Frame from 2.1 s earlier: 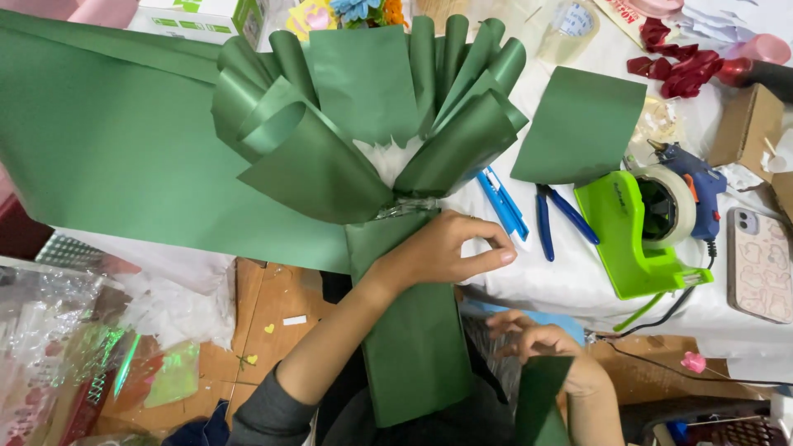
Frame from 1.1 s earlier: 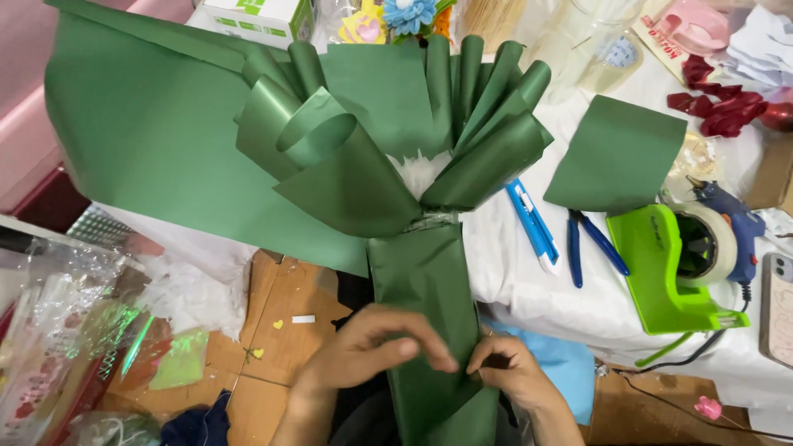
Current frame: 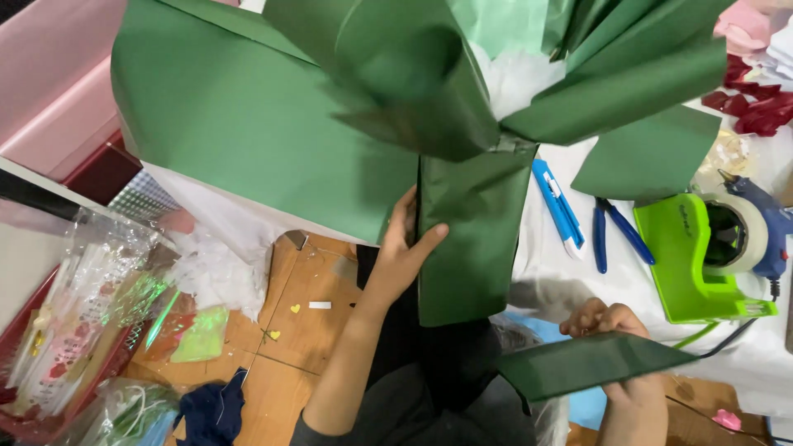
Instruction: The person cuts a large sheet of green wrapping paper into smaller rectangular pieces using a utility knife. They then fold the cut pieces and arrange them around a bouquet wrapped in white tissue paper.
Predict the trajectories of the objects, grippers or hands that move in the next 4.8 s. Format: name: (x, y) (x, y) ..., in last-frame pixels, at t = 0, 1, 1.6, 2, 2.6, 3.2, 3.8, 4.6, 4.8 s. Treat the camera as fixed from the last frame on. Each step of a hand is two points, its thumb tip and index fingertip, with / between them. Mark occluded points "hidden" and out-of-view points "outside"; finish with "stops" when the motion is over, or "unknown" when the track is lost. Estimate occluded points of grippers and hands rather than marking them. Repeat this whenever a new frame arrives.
bouquet wrapped in green paper: (489, 139) (399, 123) (420, 137) stops
small green paper sheet: (582, 364) (571, 306) (524, 281) (529, 280) (499, 271) (437, 267) (394, 279) (363, 310) (372, 337)
small green paper sheet: (587, 363) (573, 304) (526, 279) (531, 279) (501, 270) (587, 259) (633, 125) (594, 189) (594, 189)
left hand: (440, 225)/(418, 187) (411, 222)/(379, 199) (438, 271)/(444, 253) (469, 286)/(478, 291) (450, 273)/(443, 286) (381, 256)/(379, 268) (332, 268)/(333, 278) (365, 392)/(370, 384) (401, 416)/(397, 420)
right hand: (602, 335)/(604, 334) (608, 313)/(604, 297) (578, 291)/(579, 279) (583, 296)/(587, 283) (569, 292)/(561, 278) (655, 241)/(675, 222) (685, 121)/(682, 103) (405, 384)/(420, 314) (421, 369)/(422, 352)

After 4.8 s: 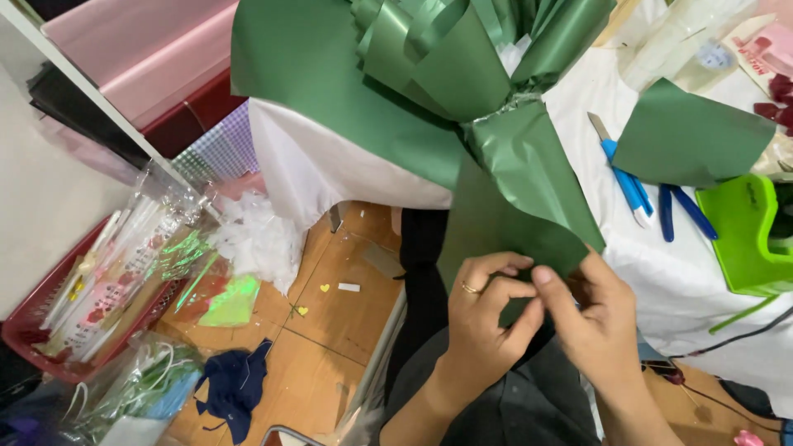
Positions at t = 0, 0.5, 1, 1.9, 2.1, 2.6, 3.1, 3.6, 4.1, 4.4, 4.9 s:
small green paper sheet: (502, 235) (514, 306) (495, 284) (479, 343) (481, 344) (420, 294) (435, 285) (478, 317) (464, 315) (475, 320) (487, 309)
left hand: (539, 291)/(536, 294) (451, 290)/(457, 270) (467, 303)/(471, 299) (470, 296)/(463, 273) (473, 296)/(479, 291) (381, 258)/(386, 259) (428, 262)/(428, 266) (488, 294)/(484, 300) (459, 268)/(465, 273) (465, 272)/(470, 272) (479, 266)/(485, 269)
right hand: (540, 271)/(538, 260) (570, 290)/(582, 306) (497, 304)/(526, 225) (473, 340)/(471, 310) (472, 341)/(473, 313) (443, 349)/(449, 349) (514, 306)/(498, 285) (517, 295)/(513, 294) (499, 301)/(497, 284) (509, 288)/(508, 277) (499, 278)/(499, 275)

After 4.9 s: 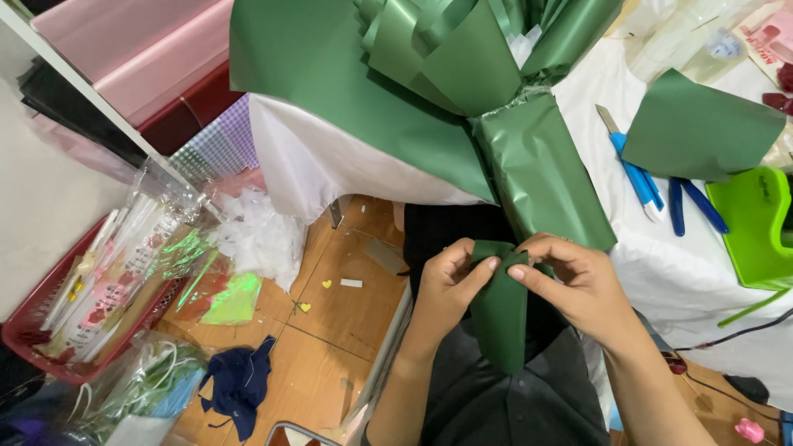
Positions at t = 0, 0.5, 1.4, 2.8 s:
small green paper sheet: (501, 304) (504, 290) (541, 205) (543, 203)
left hand: (491, 260)/(498, 263) (512, 223)/(506, 242) (516, 135)/(503, 150) (561, 157)/(533, 123)
right hand: (513, 272)/(512, 269) (530, 237)/(532, 236) (524, 129)/(528, 124) (521, 117)/(523, 112)

